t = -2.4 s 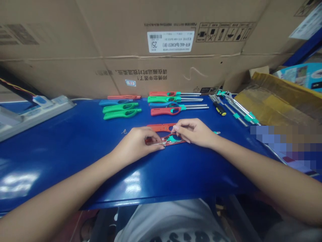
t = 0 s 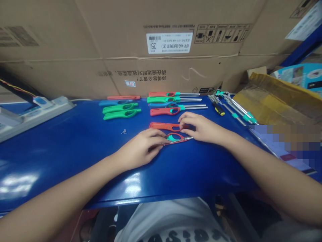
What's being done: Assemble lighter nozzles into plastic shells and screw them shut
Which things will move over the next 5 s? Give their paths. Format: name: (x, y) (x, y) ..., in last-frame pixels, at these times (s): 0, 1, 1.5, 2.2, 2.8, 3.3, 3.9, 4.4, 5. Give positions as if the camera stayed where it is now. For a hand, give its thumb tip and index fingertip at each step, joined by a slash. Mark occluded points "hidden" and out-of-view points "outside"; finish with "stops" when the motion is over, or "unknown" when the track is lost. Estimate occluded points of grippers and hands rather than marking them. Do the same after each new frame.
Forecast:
red lighter body with metal nozzle: (173, 139) (173, 139) (172, 140) (172, 140) (172, 134) (172, 137) (169, 139) (169, 139) (163, 126)
red plastic shell half: (166, 126) (164, 138) (164, 140) (165, 139) (166, 133) (165, 136) (163, 139) (165, 139) (158, 127)
left hand: (163, 145)/(173, 144) (159, 146)/(164, 138) (157, 148)/(161, 140) (156, 144)/(160, 138) (159, 139)/(161, 137) (161, 142)/(161, 134) (162, 146)/(156, 144) (160, 144)/(154, 144) (150, 134)/(144, 134)
right hand: (182, 130)/(180, 131) (176, 142)/(171, 134) (175, 143)/(170, 135) (176, 143)/(171, 134) (179, 137)/(177, 134) (179, 131)/(184, 137) (174, 141)/(168, 137) (173, 140)/(176, 140) (191, 119)/(190, 118)

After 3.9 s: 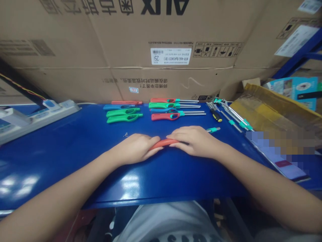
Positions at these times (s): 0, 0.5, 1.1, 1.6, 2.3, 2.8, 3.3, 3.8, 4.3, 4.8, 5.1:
red lighter body with metal nozzle: (169, 143) (169, 143) (164, 130) (164, 138) (165, 138) (165, 141) (176, 139) (176, 141) stops
red plastic shell half: (164, 143) (165, 143) (158, 131) (158, 140) (157, 140) (157, 142) (168, 138) (167, 142) stops
black and yellow screwdriver: (215, 114) (215, 114) (215, 114) (215, 114) (215, 114) (215, 114) (215, 114) (213, 112) (214, 110) (216, 103) (214, 105)
left hand: (162, 149)/(156, 147) (160, 147)/(154, 147) (151, 138)/(146, 138) (163, 145)/(157, 153) (166, 146)/(158, 154) (165, 148)/(159, 155) (162, 142)/(165, 134) (159, 148)/(163, 142) stops
right hand: (174, 145)/(168, 141) (173, 144)/(176, 144) (190, 125)/(189, 124) (182, 134)/(180, 132) (182, 136)/(177, 134) (180, 140)/(176, 139) (190, 138)/(190, 135) (208, 117)/(212, 110) (213, 114)/(211, 108) (210, 102)/(210, 99) (209, 105)/(208, 103)

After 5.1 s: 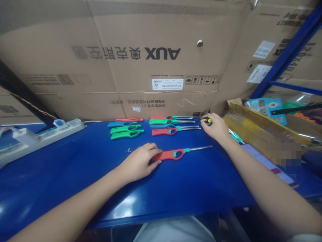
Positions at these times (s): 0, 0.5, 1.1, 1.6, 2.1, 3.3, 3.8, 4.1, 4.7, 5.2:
red lighter body with metal nozzle: (176, 155) (176, 155) (179, 155) (170, 159) (169, 159) (185, 158) stops
red plastic shell half: (168, 155) (168, 155) (172, 155) (167, 159) (167, 159) (178, 158) stops
black and yellow screwdriver: (206, 120) (214, 118) (182, 127) (138, 136) (137, 137) (185, 137) stops
small metal screw: hidden hidden hidden (125, 153) (125, 153) (171, 158) (168, 157) stops
left hand: (160, 160)/(164, 154) (161, 160)/(164, 154) (165, 161)/(169, 152) (162, 164)/(170, 157) (162, 164)/(170, 158) (171, 167)/(174, 155) (170, 160)/(170, 161) stops
right hand: (202, 121)/(201, 119) (208, 118)/(209, 116) (179, 121)/(179, 123) (136, 134)/(140, 136) (137, 134)/(140, 137) (187, 119)/(186, 130) (188, 118)/(185, 130) (187, 119)/(186, 130) (189, 120)/(186, 131) (191, 120)/(189, 131)

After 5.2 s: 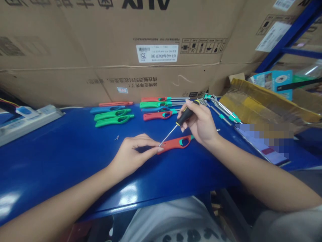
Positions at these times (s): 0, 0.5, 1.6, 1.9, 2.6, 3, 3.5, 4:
red lighter body with metal nozzle: (180, 143) (180, 143) (180, 143) (178, 144) (176, 144) (173, 145) (171, 147) (170, 147)
red plastic shell half: (174, 143) (173, 143) (173, 143) (172, 144) (170, 145) (168, 146) (167, 147) (166, 148)
black and yellow screwdriver: (181, 121) (182, 121) (179, 125) (179, 124) (176, 121) (171, 125) (169, 129) (164, 127)
small metal screw: (159, 146) (161, 147) (162, 149) (165, 152) (164, 146) (163, 144) (161, 146) (160, 147)
left hand: (162, 149)/(164, 148) (163, 150)/(166, 149) (164, 152)/(165, 151) (166, 155)/(166, 155) (165, 160)/(165, 140) (160, 155)/(165, 143) stops
right hand: (187, 99)/(184, 113) (187, 99)/(185, 113) (183, 106)/(181, 115) (170, 126)/(176, 103) (170, 130)/(177, 99) (166, 136)/(170, 108) (165, 139)/(165, 114) (164, 137)/(157, 110)

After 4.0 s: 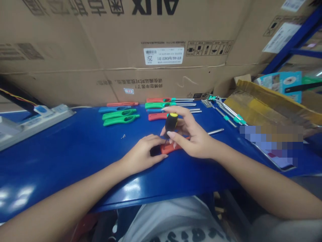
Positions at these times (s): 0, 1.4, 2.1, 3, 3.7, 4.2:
black and yellow screwdriver: (170, 126) (168, 129) (166, 128) (168, 128) (175, 132) (169, 131)
right hand: (170, 136)/(164, 111) (166, 131)/(158, 116) (169, 127)/(158, 109) (168, 128)/(158, 111) (168, 133)/(163, 120) (173, 127)/(158, 120)

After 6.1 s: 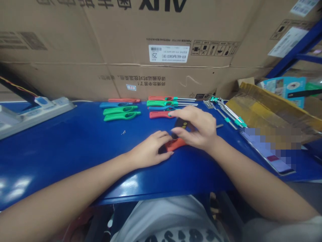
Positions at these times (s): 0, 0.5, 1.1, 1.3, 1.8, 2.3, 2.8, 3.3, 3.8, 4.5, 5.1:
red lighter body with metal nozzle: (178, 144) (179, 143) (178, 144) (177, 145) (175, 145) (178, 144) (175, 145) (171, 146) (179, 141) (167, 114) (168, 113)
red plastic shell half: (174, 145) (175, 144) (174, 145) (174, 145) (173, 146) (174, 145) (172, 146) (170, 146) (171, 141) (160, 114) (161, 112)
black and yellow screwdriver: (179, 128) (171, 127) (171, 127) (173, 130) (173, 128) (173, 127) (170, 131) (173, 130) (212, 89) (210, 109) (206, 115)
left hand: (171, 153)/(176, 144) (171, 153)/(175, 144) (172, 152)/(174, 145) (171, 153)/(174, 146) (171, 153)/(173, 147) (172, 153)/(176, 143) (171, 152)/(175, 146) (172, 152)/(175, 144) (162, 148)/(167, 138) (155, 117)/(155, 115) (155, 114)/(156, 110)
right hand: (172, 129)/(165, 116) (176, 123)/(162, 114) (175, 125)/(159, 118) (169, 132)/(162, 122) (167, 133)/(163, 122) (176, 122)/(163, 112) (173, 129)/(157, 118) (170, 132)/(159, 123) (208, 89)/(208, 79) (208, 112)/(204, 109) (205, 119)/(201, 113)

